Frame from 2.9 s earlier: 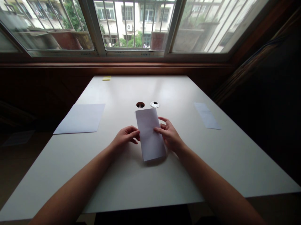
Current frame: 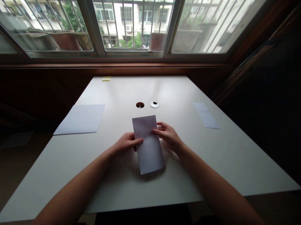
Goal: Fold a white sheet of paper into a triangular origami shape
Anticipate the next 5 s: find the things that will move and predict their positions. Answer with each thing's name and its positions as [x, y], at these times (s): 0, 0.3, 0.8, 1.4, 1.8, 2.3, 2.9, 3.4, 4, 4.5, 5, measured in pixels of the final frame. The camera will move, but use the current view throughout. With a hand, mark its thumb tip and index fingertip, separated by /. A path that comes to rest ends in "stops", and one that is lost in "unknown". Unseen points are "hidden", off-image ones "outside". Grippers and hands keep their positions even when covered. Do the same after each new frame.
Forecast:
folded white sheet of paper: [148, 143] [147, 141] [143, 134] [142, 134] [143, 132] [141, 130] [138, 127] [139, 128] [129, 123] [144, 132] [146, 128]
left hand: [144, 140]/[142, 142] [143, 138]/[142, 140] [139, 132]/[138, 135] [139, 132]/[137, 135] [140, 133]/[139, 135] [137, 130]/[137, 132] [133, 127]/[133, 128] [134, 128]/[134, 130] [126, 123]/[125, 124] [137, 128]/[139, 129] [139, 128]/[142, 125]
right hand: [153, 131]/[152, 125] [158, 127]/[157, 119] [158, 126]/[157, 120] [159, 125]/[157, 127] [152, 131]/[152, 134] [156, 128]/[153, 129] [155, 131]/[155, 132] [152, 133]/[149, 133] [161, 126]/[160, 129] [151, 136]/[147, 134] [148, 136]/[146, 135]

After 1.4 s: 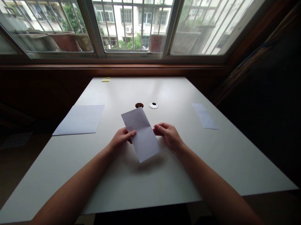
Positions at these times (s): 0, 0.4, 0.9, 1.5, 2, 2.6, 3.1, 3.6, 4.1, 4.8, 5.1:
folded white sheet of paper: [141, 134] [141, 132] [139, 130] [136, 127] [137, 128] [128, 123] [143, 132] [144, 128] [147, 127] [142, 123] [143, 124]
left hand: [137, 132]/[136, 135] [138, 133]/[137, 135] [135, 130]/[135, 132] [131, 128]/[132, 128] [132, 128]/[132, 130] [124, 123]/[124, 124] [135, 129]/[137, 129] [138, 128]/[140, 126] [140, 132]/[142, 131] [137, 129]/[139, 131] [137, 130]/[138, 131]
right hand: [156, 125]/[155, 128] [150, 131]/[150, 134] [154, 128]/[152, 129] [153, 131]/[153, 132] [150, 133]/[147, 133] [159, 127]/[158, 129] [148, 136]/[145, 134] [146, 136]/[144, 135] [148, 134]/[145, 134] [151, 130]/[152, 134] [153, 129]/[153, 133]

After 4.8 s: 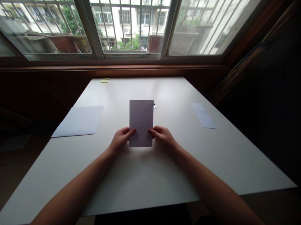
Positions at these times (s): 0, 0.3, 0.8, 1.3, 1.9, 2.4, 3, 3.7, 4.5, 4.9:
folded white sheet of paper: [141, 124] [142, 125] [139, 136] [137, 134] [140, 128] [146, 135] [142, 128] [143, 127] [146, 131] [144, 132]
left hand: [135, 130]/[137, 131] [136, 131]/[137, 131] [130, 126]/[131, 124] [126, 124]/[127, 122] [131, 128]/[131, 130] [136, 133]/[136, 136] [136, 133]/[138, 131] [136, 133]/[136, 134] [138, 136]/[138, 136] [138, 137]/[139, 137]
right hand: [150, 131]/[150, 134] [152, 129]/[152, 134] [149, 135]/[152, 139] [151, 134]/[152, 138] [153, 129]/[155, 133] [151, 135]/[149, 136] [149, 135]/[149, 138] [151, 131]/[151, 137] [151, 132]/[148, 132] [157, 125]/[156, 126]

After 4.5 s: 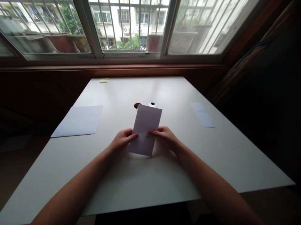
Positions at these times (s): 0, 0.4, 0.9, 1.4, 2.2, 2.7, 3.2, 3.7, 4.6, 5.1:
folded white sheet of paper: [145, 131] [144, 131] [147, 135] [147, 137] [148, 139] [145, 129] [148, 122] [145, 126] [142, 131] [142, 129]
left hand: [138, 135]/[138, 136] [138, 136]/[139, 137] [139, 138]/[140, 139] [140, 141]/[139, 143] [140, 140]/[138, 142] [134, 131]/[134, 133] [142, 141]/[143, 129] [136, 135]/[141, 131] [139, 138]/[144, 136] [133, 136]/[139, 135]
right hand: [151, 132]/[148, 132] [157, 124]/[156, 126] [155, 127]/[152, 128] [165, 120]/[163, 120] [165, 119]/[164, 122] [159, 122]/[158, 124] [155, 124]/[153, 128] [153, 125]/[150, 132] [147, 137]/[144, 135] [152, 134]/[147, 132]

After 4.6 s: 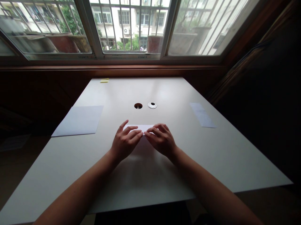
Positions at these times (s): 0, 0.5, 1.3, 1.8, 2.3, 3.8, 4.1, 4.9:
folded white sheet of paper: [143, 130] [143, 128] [146, 124] [142, 129] [142, 129] [139, 130] [143, 127] [152, 120]
left hand: [140, 137]/[144, 135] [134, 135]/[139, 134] [126, 129]/[131, 126] [137, 136]/[142, 135] [136, 136]/[141, 135] [137, 138]/[141, 136] [131, 134]/[136, 132] [118, 122]/[121, 119]
right hand: [148, 136]/[145, 134] [153, 133]/[148, 132] [157, 129]/[153, 127] [147, 136]/[143, 134] [151, 136]/[146, 135] [149, 136]/[145, 134] [156, 131]/[152, 129] [169, 122]/[167, 122]

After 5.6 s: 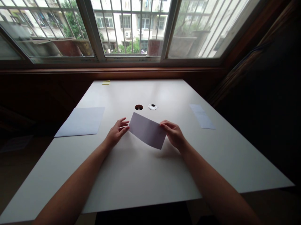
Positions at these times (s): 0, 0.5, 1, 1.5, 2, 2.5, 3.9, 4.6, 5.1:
folded white sheet of paper: [148, 131] [143, 131] [137, 126] [139, 128] [139, 133] [142, 143] [142, 143] [146, 138] [148, 139]
left hand: [128, 128]/[126, 118] [126, 127]/[126, 120] [121, 123]/[120, 120] [122, 123]/[121, 121] [121, 122]/[121, 121] [126, 126]/[127, 125] [140, 138]/[141, 136] [139, 134]/[142, 134] [140, 136]/[144, 136]
right hand: [162, 125]/[161, 128] [161, 126]/[161, 128] [165, 122]/[164, 123] [161, 126]/[161, 128] [164, 126]/[161, 127] [155, 140]/[150, 137] [149, 137]/[151, 135] [152, 131]/[149, 131] [149, 134]/[151, 133]

